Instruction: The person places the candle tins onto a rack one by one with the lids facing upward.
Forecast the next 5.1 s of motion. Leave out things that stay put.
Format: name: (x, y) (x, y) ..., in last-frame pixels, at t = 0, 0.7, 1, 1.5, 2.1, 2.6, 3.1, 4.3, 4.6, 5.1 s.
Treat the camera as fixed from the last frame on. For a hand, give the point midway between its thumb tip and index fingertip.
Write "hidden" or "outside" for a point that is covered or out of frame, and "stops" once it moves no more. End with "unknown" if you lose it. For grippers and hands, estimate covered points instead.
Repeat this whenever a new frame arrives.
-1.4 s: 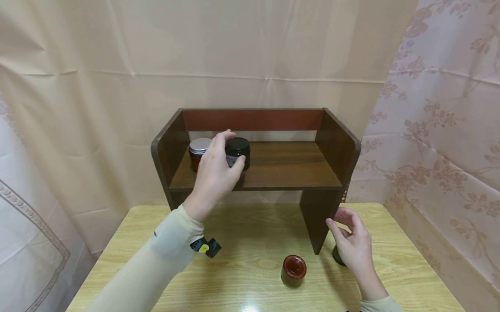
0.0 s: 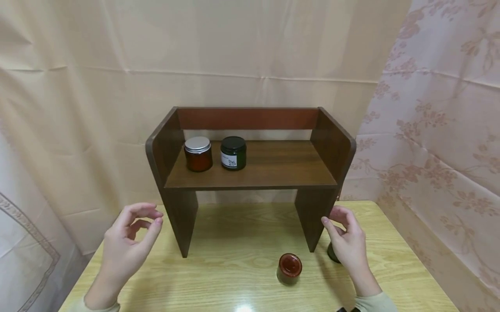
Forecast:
green candle jar with black lid: (332, 253) (332, 253) (332, 253) (332, 253) (332, 253) (332, 253) (332, 253) (340, 246) stops
left hand: (160, 215) (171, 215) (172, 217) stops
right hand: (326, 213) (327, 214) (327, 213) (329, 214) (338, 219) (341, 229) (337, 234) (335, 242) stops

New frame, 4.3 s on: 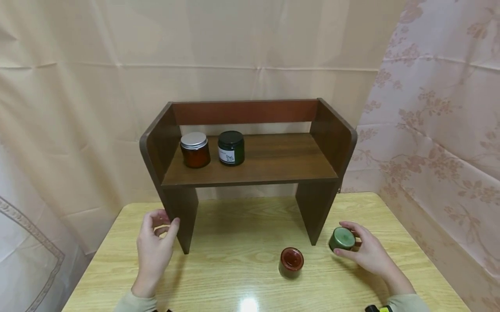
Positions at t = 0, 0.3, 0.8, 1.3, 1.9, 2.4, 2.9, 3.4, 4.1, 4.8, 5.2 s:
right hand: (337, 236) (337, 238) (337, 239) (337, 241) (337, 242) (337, 242) (337, 242) (336, 241) (332, 243) stops

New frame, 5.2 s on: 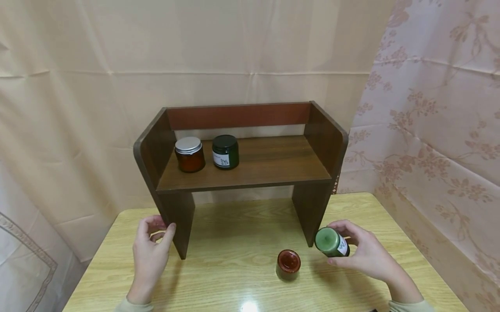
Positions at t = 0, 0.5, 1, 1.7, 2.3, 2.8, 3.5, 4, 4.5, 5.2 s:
green candle jar with black lid: (331, 243) (332, 243) (332, 237) (327, 231) (324, 228) (326, 226) (328, 222) (326, 219) (321, 214) (303, 189)
right hand: (327, 245) (330, 245) (329, 239) (325, 233) (325, 229) (325, 225) (328, 222) (324, 219) (318, 214) (298, 188)

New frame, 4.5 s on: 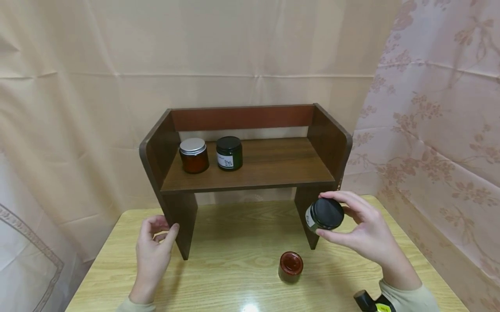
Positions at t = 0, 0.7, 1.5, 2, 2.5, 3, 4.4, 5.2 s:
green candle jar with black lid: (324, 216) (306, 190) (275, 157) (269, 152) (266, 152) stops
right hand: (322, 216) (301, 189) (271, 154) (265, 147) (262, 147) (260, 148) (291, 172) (302, 223)

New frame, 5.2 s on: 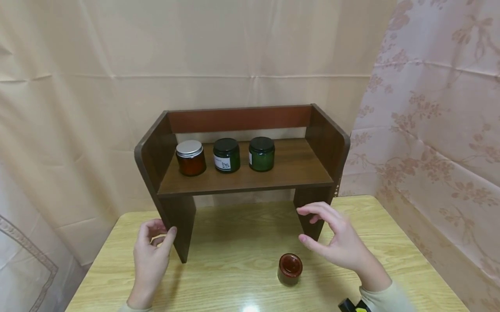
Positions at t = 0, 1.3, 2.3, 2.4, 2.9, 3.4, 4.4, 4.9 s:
right hand: (301, 225) (290, 256) (287, 263) (287, 264) (287, 267) (287, 268) (288, 274) (289, 269)

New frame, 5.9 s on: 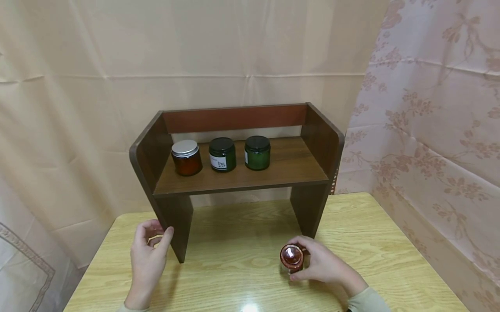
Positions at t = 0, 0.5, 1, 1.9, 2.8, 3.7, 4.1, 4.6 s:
amber candle jar with silver lid: (291, 258) (291, 256) (291, 257) (292, 257) (294, 254) (300, 247) (305, 244) (312, 235)
right hand: (288, 263) (289, 260) (289, 260) (290, 259) (291, 255) (297, 249) (300, 246) (310, 235)

